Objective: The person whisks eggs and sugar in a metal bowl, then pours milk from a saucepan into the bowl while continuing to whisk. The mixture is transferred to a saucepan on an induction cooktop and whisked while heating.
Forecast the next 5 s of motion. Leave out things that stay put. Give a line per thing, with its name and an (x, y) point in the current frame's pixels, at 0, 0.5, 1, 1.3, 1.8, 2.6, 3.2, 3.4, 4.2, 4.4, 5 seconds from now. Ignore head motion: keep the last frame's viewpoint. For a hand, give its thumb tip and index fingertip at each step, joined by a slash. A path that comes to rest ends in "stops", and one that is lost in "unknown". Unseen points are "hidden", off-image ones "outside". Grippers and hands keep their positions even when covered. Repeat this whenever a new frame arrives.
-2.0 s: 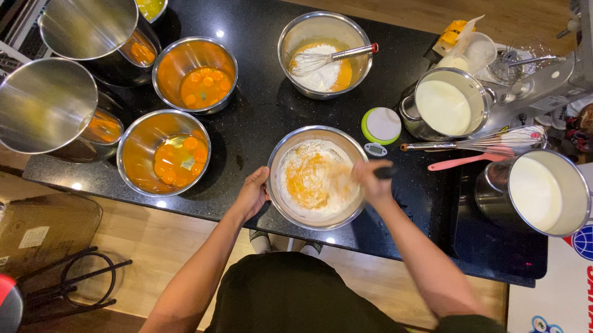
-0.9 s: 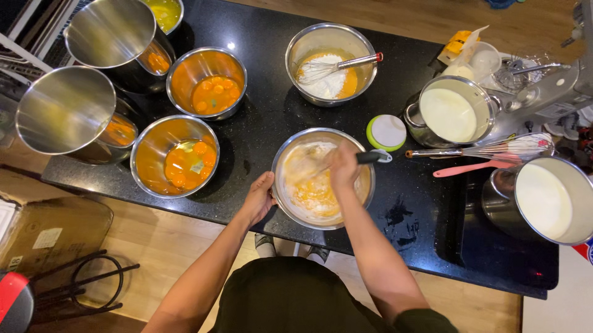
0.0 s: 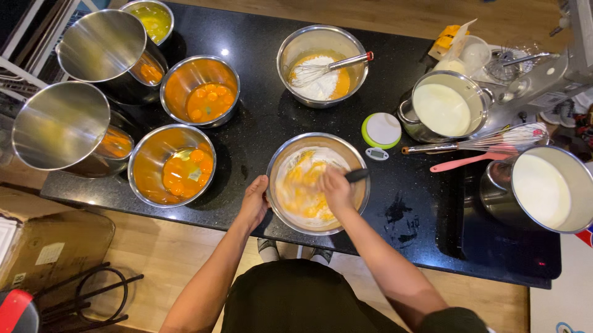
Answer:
black-handled whisk: (326, 182) (361, 154) (334, 200) (366, 160) (347, 162) (343, 174) (357, 159) (317, 137) (336, 166) (348, 187) (303, 218)
right hand: (331, 167)/(338, 185) (358, 129)/(365, 146) (328, 193)/(340, 201) (371, 139)/(370, 150) (370, 141)/(373, 156) (349, 147)/(352, 161) (346, 140)/(357, 153) (296, 116)/(302, 125) (357, 149)/(354, 162) (347, 163)/(356, 178) (288, 230)/(298, 219)

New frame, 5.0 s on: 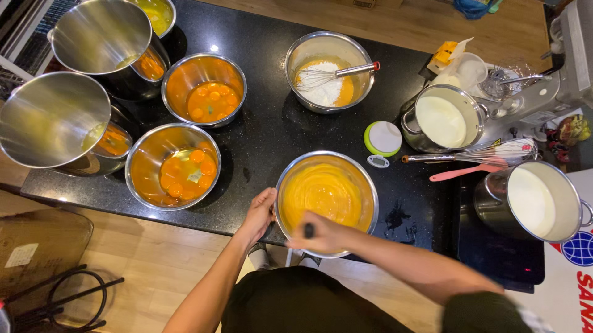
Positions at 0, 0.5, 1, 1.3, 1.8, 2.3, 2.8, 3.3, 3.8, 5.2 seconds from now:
steel mixing bowl of egg batter: (326, 203) (322, 196) (323, 201) (335, 196) (334, 198) (335, 202) (329, 205) (329, 188) (319, 199) (329, 205)
black-handled whisk: (308, 227) (342, 197) (311, 197) (372, 175) (380, 173) (383, 181) (308, 218) (337, 183) (348, 210) (312, 231)
left hand: (276, 187)/(284, 196) (271, 190)/(284, 193) (272, 188)/(285, 191) (284, 184)/(291, 194) (285, 180)/(292, 189) (281, 187)/(288, 193) (278, 187)/(286, 193) (280, 163)/(284, 175) (278, 164)/(281, 175) (283, 178)/(287, 188)
right hand: (294, 240)/(302, 228) (349, 171)/(354, 186) (305, 187)/(312, 192) (380, 146)/(373, 162) (389, 142)/(384, 161) (372, 154)/(380, 169) (296, 229)/(298, 217) (347, 158)/(346, 178) (357, 182)/(363, 207) (307, 246)/(317, 242)

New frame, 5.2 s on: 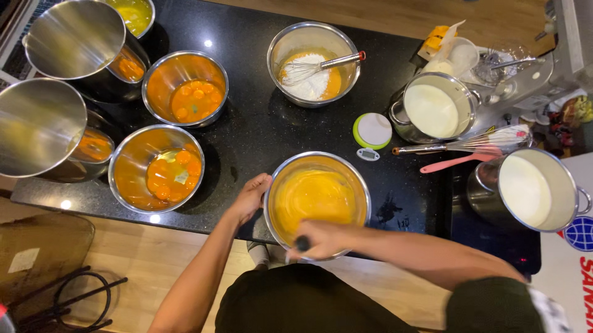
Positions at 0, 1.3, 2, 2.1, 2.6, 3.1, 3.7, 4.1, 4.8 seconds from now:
steel mixing bowl of egg batter: (317, 204) (313, 196) (307, 192) (307, 197) (311, 192) (324, 192) (349, 217) stops
black-handled whisk: (300, 231) (359, 176) (298, 190) (320, 212) (295, 187) (337, 193) (375, 219) (369, 232) (369, 232)
two-handled steel saucepan of milk: (529, 190) (529, 190) (529, 190) (529, 190) (529, 190) (529, 190) (529, 190) (529, 190) (530, 212)
left hand: (270, 177)/(274, 187) (265, 176)/(269, 187) (258, 166)/(261, 179) (258, 171)/(261, 183) (260, 173)/(265, 185) (274, 183)/(280, 192) (320, 171)/(310, 173) (463, 186)/(452, 183) (463, 174)/(469, 179)
right hand: (294, 247)/(306, 242) (371, 163)/(365, 178) (290, 181)/(297, 195) (311, 193)/(318, 205) (286, 175)/(292, 182) (357, 170)/(354, 186) (391, 220)/(404, 214) (458, 269)/(463, 266) outside

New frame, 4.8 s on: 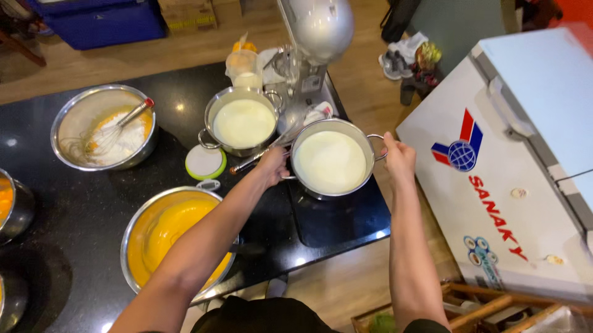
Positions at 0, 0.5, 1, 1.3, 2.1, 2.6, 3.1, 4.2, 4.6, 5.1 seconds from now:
black-handled whisk: (230, 248) (230, 248) (230, 248) (230, 248) (215, 213) (219, 208) (220, 203) (220, 187) (202, 191) (216, 182)
two-handled steel saucepan of milk: (332, 159) (226, 158) (99, 193) (92, 200) (99, 196) (99, 199) (106, 202) (96, 206) (71, 207) (55, 210)
left hand: (283, 149)/(286, 153) (169, 153)/(165, 166) (42, 203)/(51, 215) (43, 217)/(40, 230) (44, 220)/(36, 234) (44, 225)/(35, 241) (52, 224)/(43, 242) (38, 228)/(32, 246) (8, 235)/(1, 257) outside
right hand: (387, 131)/(383, 142) (288, 114)/(286, 127) (156, 135)/(162, 150) (148, 143)/(154, 153) (216, 206)/(229, 203) (223, 179)/(230, 201) (227, 168)/(234, 192) (208, 163)/(214, 183) (203, 162)/(207, 177) (198, 160)/(207, 177)

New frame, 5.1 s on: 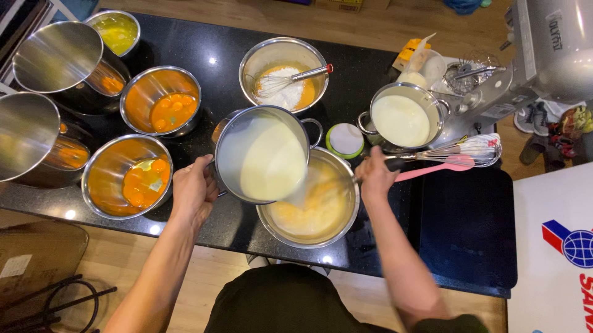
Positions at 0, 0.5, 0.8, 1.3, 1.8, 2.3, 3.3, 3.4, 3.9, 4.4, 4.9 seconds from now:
black-handled whisk: (359, 178) (336, 192) (337, 191) (330, 185) (355, 181) (327, 190) (333, 174) (325, 188) (352, 176) (361, 171) (344, 165)
two-handled steel saucepan of milk: (261, 154) (260, 155) (260, 153) (262, 151) (263, 155) (253, 151) (244, 146) (244, 145) (243, 146) (247, 151) (252, 148)
left hand: (208, 157)/(200, 174) (207, 156)/(199, 175) (207, 155)/(199, 173) (212, 154)/(206, 173) (212, 156)/(205, 176) (205, 153)/(198, 174) (199, 149)/(195, 168) (199, 148)/(196, 167) (201, 149)/(198, 171) (203, 153)/(201, 173) (211, 150)/(214, 168)
right hand: (363, 154)/(364, 172) (361, 157)/(360, 169) (357, 159)/(357, 174) (358, 159)/(359, 172) (356, 159)/(357, 176) (345, 160)/(350, 174) (348, 157)/(344, 174) (339, 163)/(338, 173) (348, 156)/(349, 166) (349, 148)/(354, 161) (351, 144)/(351, 159)

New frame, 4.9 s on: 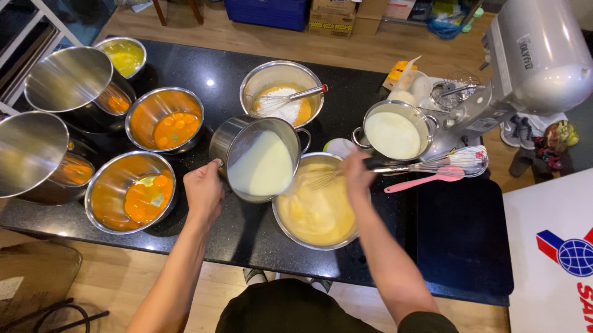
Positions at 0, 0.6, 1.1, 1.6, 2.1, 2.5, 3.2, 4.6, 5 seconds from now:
black-handled whisk: (345, 172) (352, 190) (356, 170) (344, 172) (337, 188) (355, 185) (361, 183) (342, 195) (357, 190)
two-handled steel saucepan of milk: (257, 158) (257, 157) (258, 159) (260, 158) (260, 157) (263, 160) (261, 161) (275, 153) (281, 150)
left hand: (217, 161)/(221, 177) (218, 159)/(223, 177) (224, 161)/(224, 186) (228, 163)/(224, 188) (234, 167)/(227, 194) (239, 172)/(232, 198) (234, 173)/(228, 199) (254, 190)/(240, 211) (257, 192)/(242, 214)
right hand: (350, 152)/(351, 166) (343, 161)/(348, 173) (357, 147)/(359, 161) (355, 152)/(355, 168) (340, 162)/(342, 175) (347, 161)/(350, 174) (349, 163)/(352, 178) (350, 167)/(351, 176) (343, 168)/(346, 184)

